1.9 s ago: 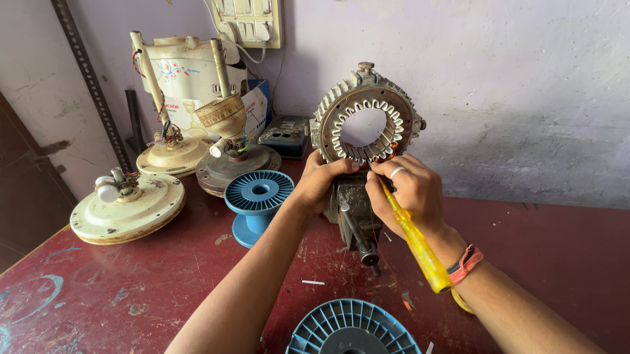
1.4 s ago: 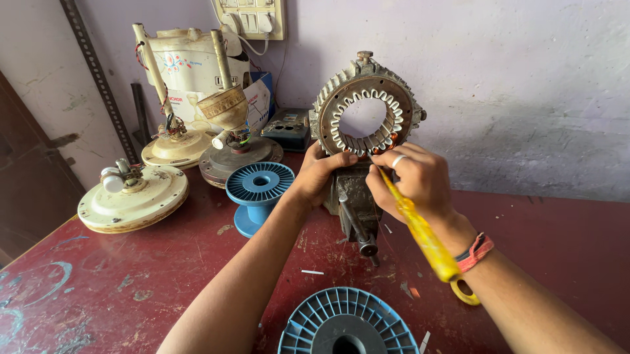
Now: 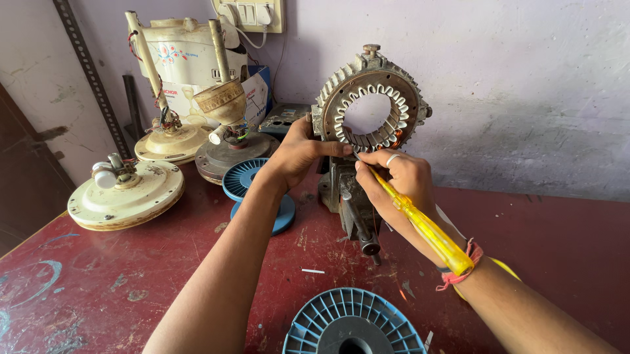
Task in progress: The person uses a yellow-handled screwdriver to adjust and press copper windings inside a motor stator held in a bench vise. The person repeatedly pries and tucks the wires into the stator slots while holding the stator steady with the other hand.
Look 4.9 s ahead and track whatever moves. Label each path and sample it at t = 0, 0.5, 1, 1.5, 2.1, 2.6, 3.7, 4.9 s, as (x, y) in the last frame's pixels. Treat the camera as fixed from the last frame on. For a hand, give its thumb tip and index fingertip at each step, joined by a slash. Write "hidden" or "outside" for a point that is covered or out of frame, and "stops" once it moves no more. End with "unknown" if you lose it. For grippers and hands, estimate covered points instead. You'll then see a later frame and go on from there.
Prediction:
yellow-handled screwdriver: (421, 221) (479, 174) (426, 211) (420, 231) (448, 205) (455, 194) (443, 179) (436, 219)
left hand: (348, 152)/(345, 121) (351, 152)/(344, 126) (349, 151)/(346, 128) (355, 154)/(348, 125) (357, 155)/(354, 130) (355, 154)/(348, 126) (356, 155)/(347, 127) (362, 152)/(356, 133)
right hand: (359, 163)/(360, 154) (382, 153)/(378, 149) (366, 166)/(368, 158) (367, 170)/(367, 164) (380, 168)/(374, 154) (377, 164)/(374, 152) (368, 160)/(371, 149) (368, 157)/(374, 158)

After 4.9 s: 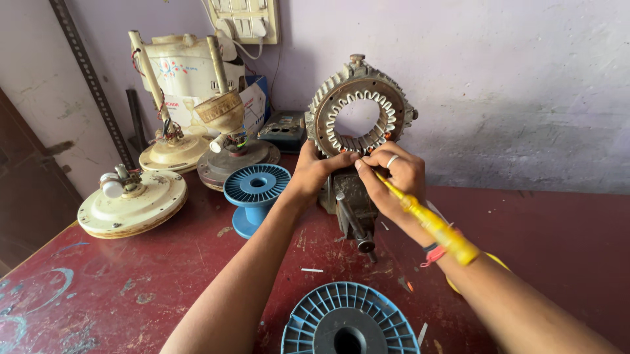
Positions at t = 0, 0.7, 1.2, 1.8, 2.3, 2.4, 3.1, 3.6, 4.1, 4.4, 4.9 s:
yellow-handled screwdriver: (426, 218) (453, 194) (442, 205) (414, 219) (402, 210) (403, 210) (430, 201) (449, 178) (437, 196) (435, 181) (445, 152)
right hand: (360, 161)/(365, 162) (370, 156)/(374, 157) (367, 160)/(372, 162) (365, 165)/(367, 153) (358, 155)/(362, 160) (359, 157)/(362, 162) (371, 159)/(374, 161) (376, 153)/(378, 158) (371, 160)/(373, 164) (367, 156)/(369, 163) (368, 152)/(376, 164)

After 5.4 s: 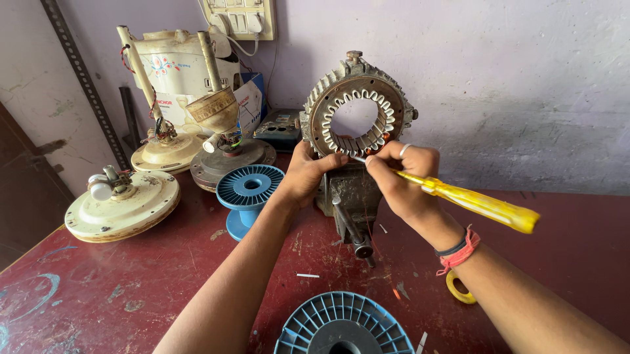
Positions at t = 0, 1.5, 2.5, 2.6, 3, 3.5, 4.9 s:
yellow-handled screwdriver: (453, 194) (431, 182) (437, 146) (434, 162) (439, 195) (453, 158) (415, 145)
right hand: (370, 155)/(373, 166) (355, 141)/(362, 167) (356, 142)/(373, 158) (353, 143)/(373, 160) (359, 153)/(373, 168) (363, 147)/(376, 156) (363, 160)/(369, 141)

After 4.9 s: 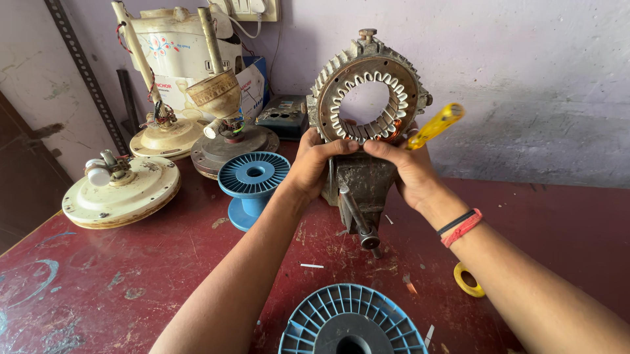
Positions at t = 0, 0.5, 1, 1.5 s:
yellow-handled screwdriver: (425, 134) (414, 135) (416, 133) (411, 132)

